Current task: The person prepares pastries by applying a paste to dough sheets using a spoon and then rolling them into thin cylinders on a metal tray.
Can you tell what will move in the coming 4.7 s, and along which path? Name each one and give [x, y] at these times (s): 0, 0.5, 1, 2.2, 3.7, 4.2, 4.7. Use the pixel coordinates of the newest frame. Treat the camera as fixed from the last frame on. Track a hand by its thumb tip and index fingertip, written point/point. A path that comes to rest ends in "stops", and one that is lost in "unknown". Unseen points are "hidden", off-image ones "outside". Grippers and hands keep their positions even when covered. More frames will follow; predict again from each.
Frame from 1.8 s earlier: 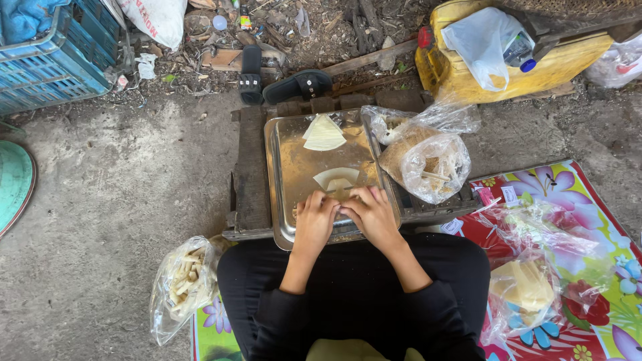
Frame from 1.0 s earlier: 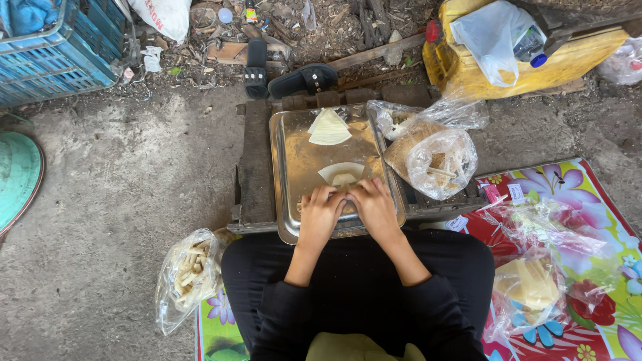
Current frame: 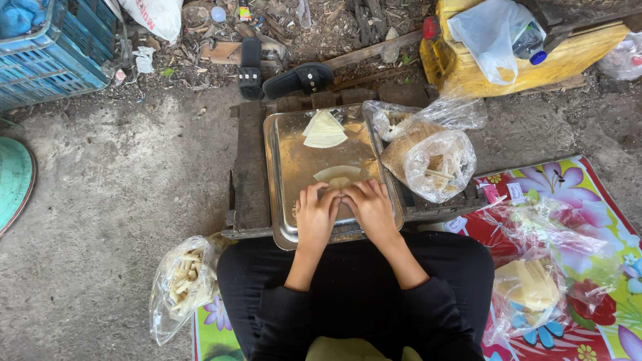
pale wedge-shaped dough sheet: [339, 186] [338, 184] [339, 183] [318, 177] hidden hidden hidden
pale wedge-shaped dough sheet: [336, 171] [336, 171] [336, 171] [334, 202] [352, 193] [349, 192] [346, 159]
left hand: [338, 200]/[337, 193] [340, 197]/[338, 189] [339, 194]/[337, 183] [314, 188]/[315, 183] [343, 204]/[343, 200] [342, 203]/[338, 200] [330, 171]/[328, 168]
right hand: [344, 199]/[345, 191] [345, 193]/[346, 187] [351, 187]/[349, 173] [343, 207]/[346, 195] [446, 183]/[452, 176] [440, 180]/[438, 175] [477, 183]/[472, 179]

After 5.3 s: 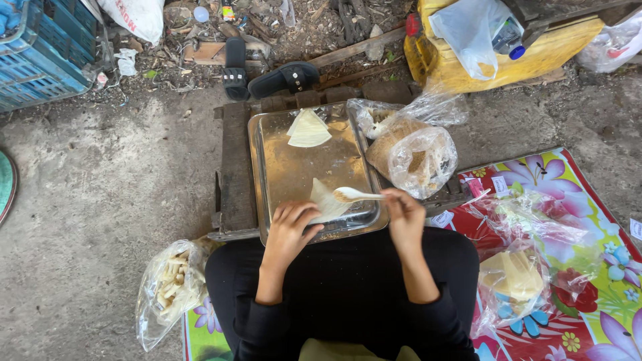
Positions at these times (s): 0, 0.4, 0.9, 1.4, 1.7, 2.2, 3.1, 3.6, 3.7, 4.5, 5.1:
pale wedge-shaped dough sheet: [327, 203] [327, 202] [328, 203] [328, 201] [327, 200] [325, 201] [322, 196] [323, 192] stops
white plastic spoon: [361, 196] [339, 209] [439, 176] [420, 173] stops
left hand: [322, 228]/[316, 216] [314, 226]/[313, 221] [319, 220]/[317, 213] [325, 223]/[322, 216] [321, 221]/[320, 216] [323, 229]/[320, 218] [317, 213]/[317, 206] [318, 202]/[316, 195] [318, 202]/[316, 196] [321, 202]/[318, 199] [320, 199]/[318, 193]
right hand: [389, 198]/[384, 192] [367, 214]/[358, 208] [461, 190]/[461, 186] [378, 217]/[373, 212] [351, 226]/[343, 214] [330, 228]/[329, 210] [326, 210]/[328, 204] [322, 208]/[324, 201] [324, 203]/[326, 199] [325, 204]/[327, 198] [325, 195]/[327, 190]

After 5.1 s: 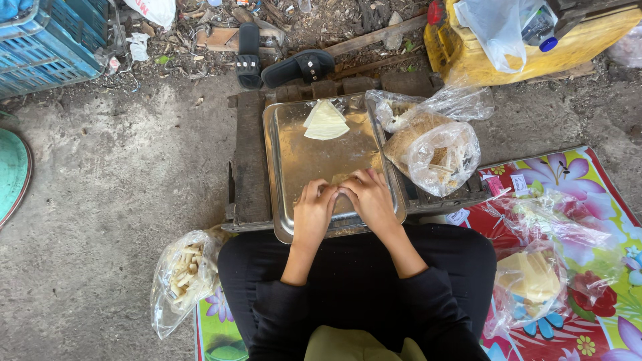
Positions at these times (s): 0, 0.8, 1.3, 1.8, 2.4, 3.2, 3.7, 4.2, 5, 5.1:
pale wedge-shaped dough sheet: [339, 183] [339, 185] [341, 175] [314, 204] [195, 276] hidden hidden hidden hidden hidden
pale wedge-shaped dough sheet: [326, 123] [326, 123] [326, 123] [326, 123] [326, 123] [329, 127] [328, 122] [333, 188] [324, 206] [323, 205]
white plastic spoon: [441, 167] [441, 167] [441, 167] [442, 172] [447, 173] [446, 173] [452, 170] [426, 178] [331, 206] [331, 206]
left hand: [336, 195]/[334, 189] [336, 195]/[335, 183] [347, 184]/[337, 164] [308, 212]/[303, 202] [208, 271]/[193, 261] [316, 131]/[302, 124] [312, 118]/[307, 116] [321, 193]/[319, 183] [308, 219]/[300, 207] [307, 218]/[300, 207]
right hand: [342, 190]/[344, 186] [341, 189]/[341, 182] [396, 175]/[395, 164] [446, 180]/[455, 169] [459, 178]/[467, 182] [470, 179]/[464, 175] [484, 182]/[478, 177] [461, 184]/[455, 181] [360, 221]/[351, 213] [360, 222]/[352, 213]

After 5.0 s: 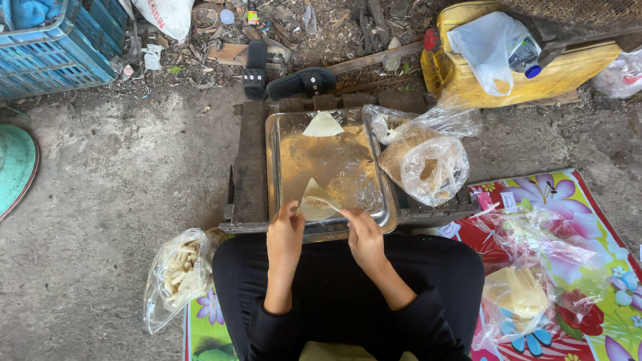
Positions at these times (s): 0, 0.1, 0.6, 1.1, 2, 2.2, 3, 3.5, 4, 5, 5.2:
pale wedge-shaped dough sheet: [318, 203] [317, 202] [320, 200] [322, 200] [321, 199] [320, 199] [315, 194] [314, 189] stops
white plastic spoon: [325, 203] [324, 203] [333, 201] [435, 175] [434, 180] stops
left hand: [302, 214]/[295, 203] [301, 214]/[295, 203] [312, 211]/[311, 198] [312, 220]/[317, 209] [312, 218]/[317, 205] [313, 218]/[317, 203] [313, 221]/[314, 211] [309, 193]/[308, 190] [312, 198]/[311, 193] stops
right hand: [352, 219]/[343, 209] [351, 219]/[344, 209] [360, 215]/[353, 207] [462, 191]/[458, 189] [442, 188]/[472, 171] [378, 199]/[380, 195] [323, 222]/[317, 205] [318, 195]/[320, 192] [318, 203]/[321, 195] [319, 191]/[317, 189] [319, 196]/[320, 190]

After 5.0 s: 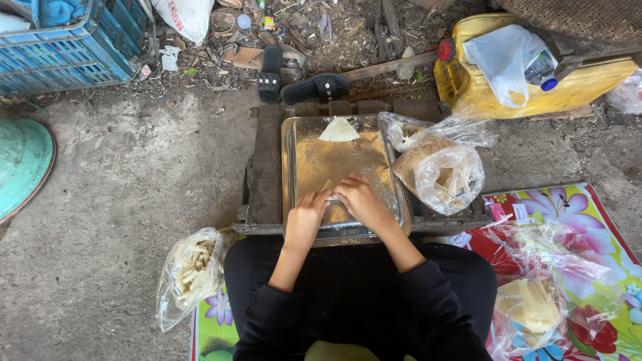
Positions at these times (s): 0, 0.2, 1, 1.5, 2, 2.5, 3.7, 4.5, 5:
pale wedge-shaped dough sheet: [329, 193] [327, 192] [329, 188] [329, 186] [329, 187] [328, 183] [310, 192] hidden hidden
left hand: [327, 204]/[327, 193] [322, 204]/[325, 198] [327, 197]/[326, 189] [321, 195]/[326, 187] [324, 192]/[324, 182] [324, 193]/[325, 180] [309, 202]/[303, 190] [282, 233]/[277, 222] [340, 150]/[341, 144]
right hand: [334, 196]/[332, 194] [333, 201]/[334, 195] [334, 197]/[335, 189] [334, 192]/[335, 188] [331, 189]/[334, 185] [332, 185]/[333, 183] [465, 202]/[476, 186] [461, 192]/[469, 194] [458, 193]/[459, 189]

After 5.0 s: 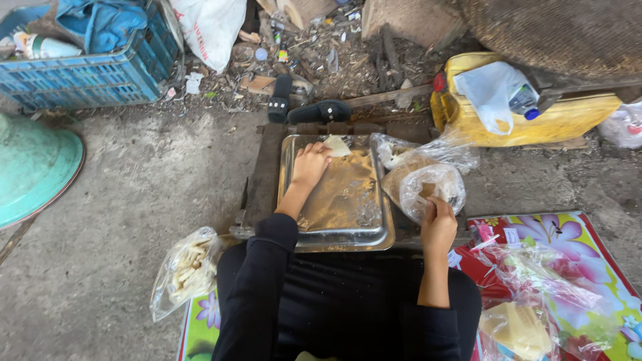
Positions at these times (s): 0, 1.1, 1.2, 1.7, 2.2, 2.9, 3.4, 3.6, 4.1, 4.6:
pale wedge-shaped dough sheet: [335, 147] [321, 122] [320, 119] [344, 210] stops
white plastic spoon: [427, 200] [430, 193] [432, 191] [430, 202] [449, 209] [357, 214] [356, 212] [355, 211] [429, 204] [428, 204]
left hand: [328, 160]/[330, 155] [311, 117]/[310, 115] [316, 119]/[315, 117] [339, 228]/[334, 214] [326, 227]/[321, 215] [330, 219]/[325, 206] [330, 218]/[325, 205] [331, 219]/[327, 205] [334, 224]/[338, 213] [337, 221]/[337, 216]
right hand: [432, 201]/[433, 198] [444, 198]/[444, 192] [446, 197]/[445, 191] [440, 206]/[436, 202] [473, 219]/[468, 214] [380, 211]/[375, 207] [378, 211]/[374, 208] [379, 211]/[374, 207] [456, 214]/[453, 212] [439, 208]/[440, 203]

